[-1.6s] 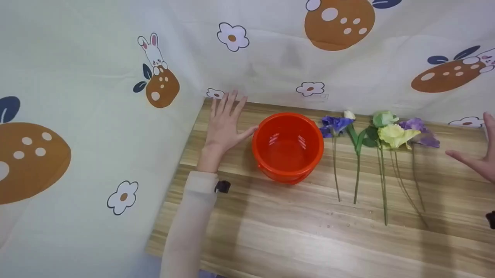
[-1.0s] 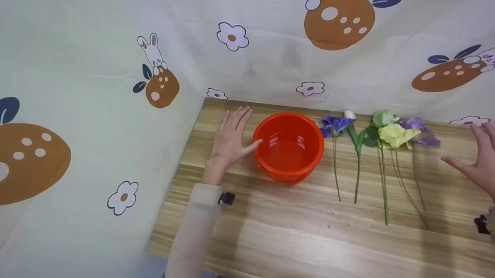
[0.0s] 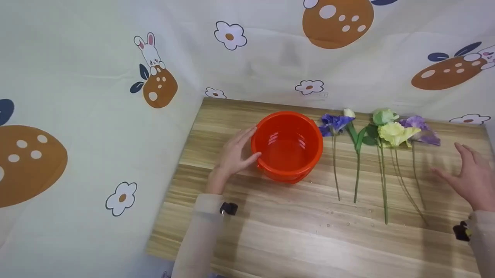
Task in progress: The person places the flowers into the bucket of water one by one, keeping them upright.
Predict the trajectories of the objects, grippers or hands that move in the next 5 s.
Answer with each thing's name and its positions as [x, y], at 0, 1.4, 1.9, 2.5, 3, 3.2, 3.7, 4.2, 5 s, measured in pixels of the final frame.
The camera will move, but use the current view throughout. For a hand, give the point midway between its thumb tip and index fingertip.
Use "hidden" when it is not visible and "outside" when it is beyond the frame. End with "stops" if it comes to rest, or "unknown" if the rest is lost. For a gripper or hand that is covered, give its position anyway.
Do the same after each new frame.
light purple iris flower: [418, 129] [418, 129] [418, 129] [418, 129] [418, 128] [419, 128] [431, 125] [448, 122] [447, 108]
right hand: [443, 157] [423, 171] [416, 166] [411, 166] [409, 165] [410, 165] [416, 162] [427, 160] [424, 152]

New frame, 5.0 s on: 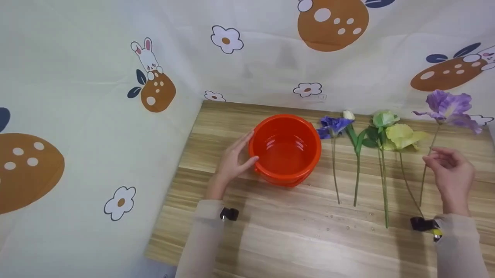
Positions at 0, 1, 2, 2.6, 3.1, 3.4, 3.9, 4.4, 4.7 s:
light purple iris flower: [447, 110] [423, 98] [397, 68] [377, 55] [357, 55] [341, 58] [319, 59] [286, 86] [280, 93]
right hand: [424, 155] [400, 146] [370, 121] [351, 110] [332, 110] [320, 113] [301, 112] [281, 129] [278, 136]

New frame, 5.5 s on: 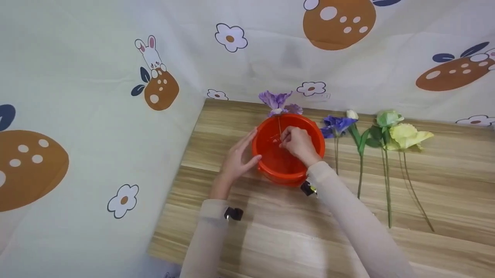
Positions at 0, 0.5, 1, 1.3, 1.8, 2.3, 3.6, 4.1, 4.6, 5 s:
right hand: [279, 144] [280, 145] [281, 143] [281, 142] [284, 139] [283, 137] [306, 131] [334, 128] [369, 131] [392, 140]

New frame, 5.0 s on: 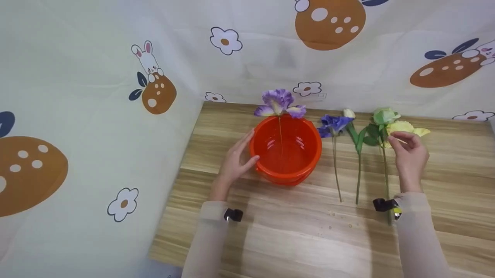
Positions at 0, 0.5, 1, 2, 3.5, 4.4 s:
right hand: [388, 137] [405, 149] [405, 160] [398, 165] [406, 165] [409, 160]

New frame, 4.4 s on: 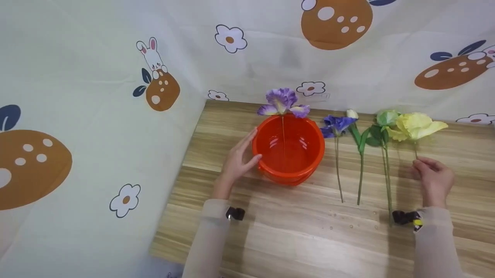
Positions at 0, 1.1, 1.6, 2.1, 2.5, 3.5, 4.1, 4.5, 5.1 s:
yellow iris flower: [415, 127] [403, 117] [386, 116] [387, 112] [389, 105] [391, 74] [382, 55] [372, 51] [347, 61]
right hand: [412, 162] [402, 154] [388, 152] [383, 148] [382, 143] [382, 118] [372, 103] [360, 100] [335, 108]

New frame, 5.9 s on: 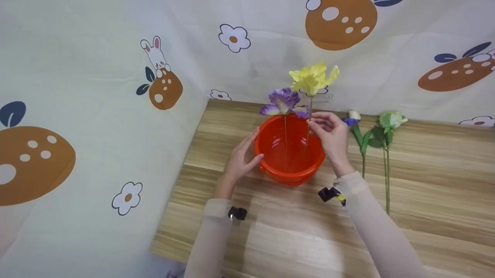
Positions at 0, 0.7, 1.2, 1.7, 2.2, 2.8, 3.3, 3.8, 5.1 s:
yellow iris flower: [312, 80] [296, 91] [287, 99] [287, 99] [298, 98] stops
right hand: [308, 121] [294, 129] [288, 135] [288, 134] [290, 131] [296, 127] [306, 124] [319, 122] [365, 129]

